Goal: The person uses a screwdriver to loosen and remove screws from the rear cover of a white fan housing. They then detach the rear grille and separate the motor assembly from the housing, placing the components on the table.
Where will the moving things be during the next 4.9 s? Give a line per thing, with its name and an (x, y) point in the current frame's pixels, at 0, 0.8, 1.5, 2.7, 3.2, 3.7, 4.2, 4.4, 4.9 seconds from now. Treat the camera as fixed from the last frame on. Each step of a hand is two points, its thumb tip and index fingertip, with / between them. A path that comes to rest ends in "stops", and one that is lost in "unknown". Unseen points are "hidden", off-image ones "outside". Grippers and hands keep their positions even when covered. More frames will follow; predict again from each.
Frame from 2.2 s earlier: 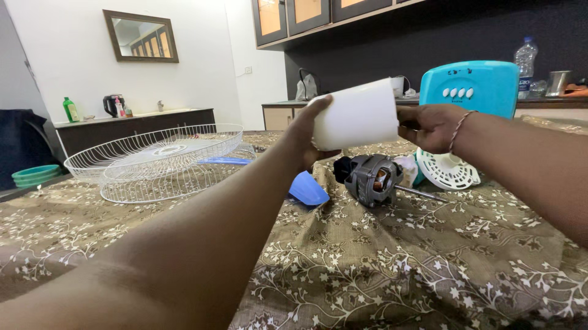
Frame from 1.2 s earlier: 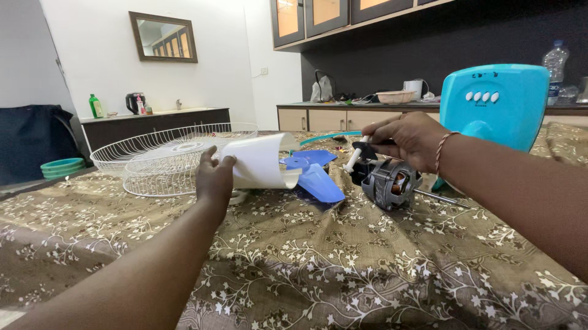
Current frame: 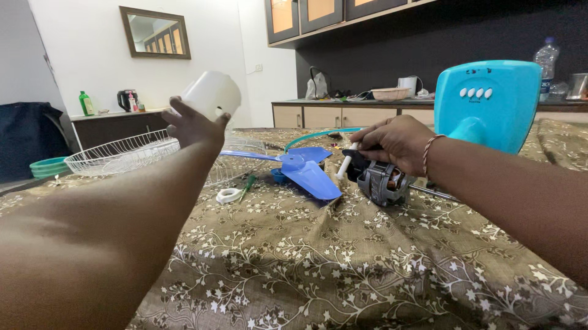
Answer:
white plastic motor housing: (211, 99) (216, 126) (137, 70) (149, 129) (149, 118) (266, 125) stops
black gearbox cover with white knob: (353, 159) (353, 161) (350, 159) (344, 157) (338, 159) (336, 160) (339, 159) (339, 157) (321, 160)
white wire fan grille with deep rim: (124, 154) (124, 154) (124, 154) (124, 154) (124, 154) (153, 137) (222, 138) (222, 137) (228, 141)
left hand: (229, 118)/(176, 99) (221, 139)/(177, 123) (155, 95)/(89, 85) (146, 136)/(101, 111) (155, 149)/(132, 110) (214, 137)/(216, 133) (246, 150)/(254, 142) (245, 152)/(249, 145) (302, 154)/(308, 156)
right hand: (362, 141)/(355, 141) (361, 143)/(354, 143) (359, 143)/(352, 142) (354, 140)/(348, 141) (348, 142)/(343, 142) (346, 143)/(341, 143) (349, 142)/(344, 141) (350, 139)/(345, 141) (334, 144)/(326, 143)

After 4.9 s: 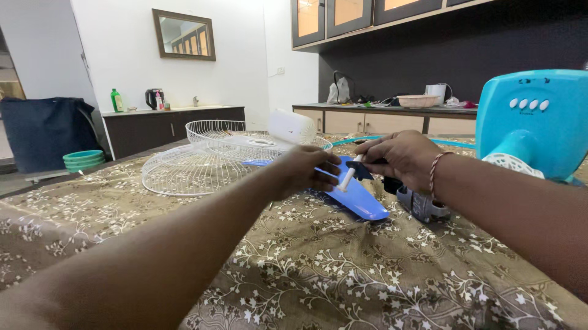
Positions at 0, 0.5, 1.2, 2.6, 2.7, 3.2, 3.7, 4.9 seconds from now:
black gearbox cover with white knob: (356, 171) (339, 184) (340, 193) (309, 186) (298, 186) (286, 194) (274, 203) (274, 203)
grey metal fan motor: (423, 204) (423, 204) (423, 204) (423, 204) (423, 204) (423, 204) (423, 204) (452, 196)
left hand: (332, 162)/(338, 165) (335, 179)/(339, 187) (329, 177)/(333, 185) (316, 195)/(309, 183) (304, 193)/(298, 185) (292, 193)/(276, 163) (376, 191)/(367, 165) (446, 232)/(387, 185)
right hand: (367, 154)/(359, 152) (348, 161)/(350, 164) (346, 174)/(351, 173) (351, 205)/(349, 193) (359, 208)/(357, 199) (454, 172)/(445, 156) (525, 196)/(535, 186) (489, 214)/(479, 208)

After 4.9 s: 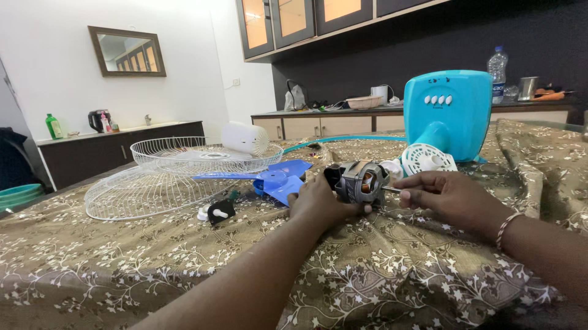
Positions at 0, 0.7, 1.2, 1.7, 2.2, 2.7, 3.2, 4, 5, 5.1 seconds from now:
grey metal fan motor: (360, 182) (355, 177) (334, 175) (334, 173) (325, 170) (324, 179) (324, 179) (324, 179) (320, 148) (319, 140)
white perforated round cover plate: (428, 161) (428, 161) (428, 161) (415, 165) (409, 162) (336, 162) (238, 174) (244, 188) stops
turquoise fan base with stand: (446, 118) (446, 118) (446, 118) (446, 118) (446, 118) (446, 118) (446, 118) (439, 123) (459, 116) (465, 121)
left hand: (373, 215)/(324, 180) (355, 207)/(319, 164) (327, 199)/(314, 180) (325, 187)/(311, 178) (316, 184)/(304, 173) (313, 149)/(303, 159) (214, 171)/(214, 180) (335, 165)/(303, 138) (324, 160)/(315, 129) (322, 157)/(317, 125)
right hand: (402, 195)/(398, 190) (394, 204)/(392, 197) (408, 185)/(403, 187) (404, 188)/(436, 138) (422, 153)/(430, 154) (339, 154)/(355, 153) (356, 165)/(359, 170) (426, 124)/(448, 102) (459, 97)/(492, 77) (456, 91)/(492, 73)

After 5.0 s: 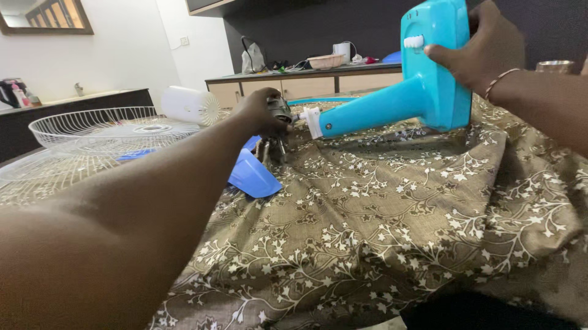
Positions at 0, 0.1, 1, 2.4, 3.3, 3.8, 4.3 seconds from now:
turquoise fan base with stand: (432, 75) (438, 80) (413, 89) (369, 100) (340, 84) (345, 106) (340, 103)
left hand: (287, 131)/(276, 96) (285, 128)/(278, 91) (295, 132)/(285, 113) (318, 157)/(306, 162) (333, 172)/(317, 163) (277, 141)/(279, 137) (159, 178)/(149, 184)
right hand: (431, 53)/(469, 28) (429, 46)/(468, 23) (405, 57)/(438, 37) (381, 121)/(419, 60) (365, 102)/(358, 84) (371, 121)/(368, 109) (370, 125)/(381, 111)

